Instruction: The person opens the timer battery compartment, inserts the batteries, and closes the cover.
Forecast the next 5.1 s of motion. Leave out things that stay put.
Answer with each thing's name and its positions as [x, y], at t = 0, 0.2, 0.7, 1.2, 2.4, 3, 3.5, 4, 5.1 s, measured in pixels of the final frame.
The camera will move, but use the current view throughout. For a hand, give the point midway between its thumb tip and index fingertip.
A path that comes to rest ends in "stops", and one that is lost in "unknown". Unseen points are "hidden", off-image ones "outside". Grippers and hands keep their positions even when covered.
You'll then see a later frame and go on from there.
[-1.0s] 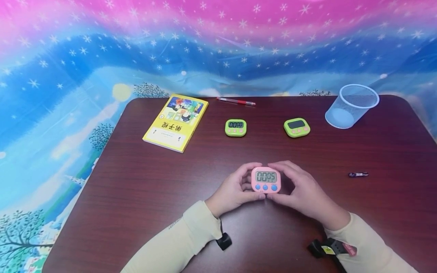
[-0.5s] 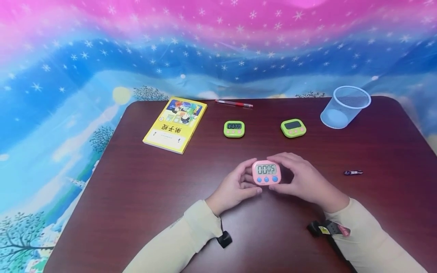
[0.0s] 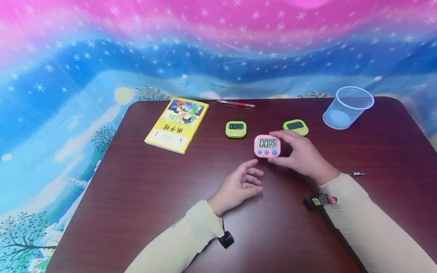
pink digital timer: [267, 146] [265, 137] [263, 131] stops
green digital timer: [296, 127] [296, 127] hidden hidden [298, 131] [297, 130] [290, 141] [280, 162] [273, 178]
green battery cover: hidden hidden hidden hidden hidden [267, 177] [265, 174] [279, 160] hidden
right hand: [273, 147] [271, 138] [268, 131] [269, 129] [300, 132] [299, 132] [290, 143] [282, 164] [277, 179]

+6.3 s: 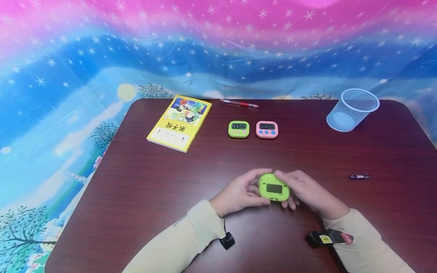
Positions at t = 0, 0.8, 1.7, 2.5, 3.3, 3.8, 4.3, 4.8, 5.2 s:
green battery cover: hidden hidden hidden [274, 172] [275, 176] [277, 178] [278, 176] [278, 177] [283, 174]
right hand: [278, 184] [273, 175] [273, 175] [282, 170] [283, 179] [285, 181] [284, 181] [283, 182] [288, 178]

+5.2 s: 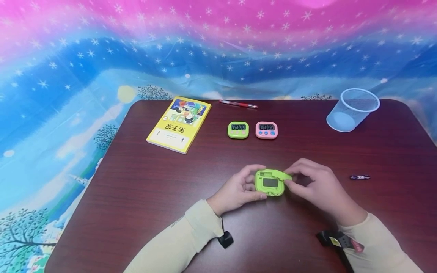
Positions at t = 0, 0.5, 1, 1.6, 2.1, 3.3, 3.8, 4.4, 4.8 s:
green battery cover: [281, 175] [292, 168] [295, 168] [295, 171] stops
small black battery: [359, 177] [359, 177] [359, 177] [359, 177] hidden [356, 178] [347, 176] [311, 175] [285, 174]
right hand: [287, 179] [298, 171] [301, 170] [301, 172] [326, 175] [362, 180] [347, 177] [313, 179] [289, 177]

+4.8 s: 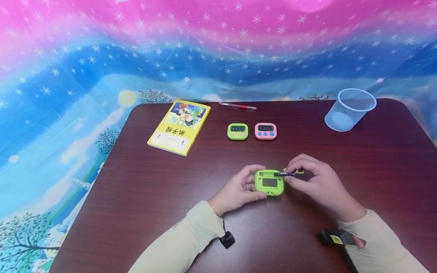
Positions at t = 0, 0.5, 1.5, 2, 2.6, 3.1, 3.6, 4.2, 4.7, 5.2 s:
green battery cover: [295, 171] hidden hidden hidden hidden [293, 170] [292, 171] [289, 166] [279, 172] [273, 175]
small black battery: [284, 174] [271, 173] stops
right hand: [288, 177] [276, 176] [280, 173] [278, 176] [285, 171] [297, 170] [302, 173] [298, 171] [288, 174] [282, 172]

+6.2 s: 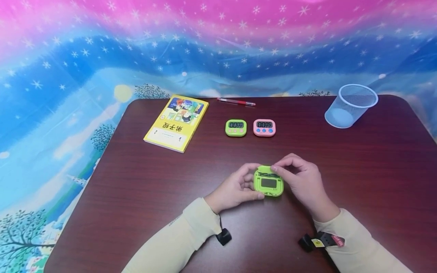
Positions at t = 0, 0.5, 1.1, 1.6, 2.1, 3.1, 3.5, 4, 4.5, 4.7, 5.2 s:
green digital timer: [268, 183] [268, 183] [268, 183] [268, 182] [267, 181] [268, 180] [269, 181] [267, 177] stops
right hand: [275, 167] [275, 170] [276, 170] [275, 171] [272, 172] [274, 174] [275, 176] [272, 177] [269, 178] stops

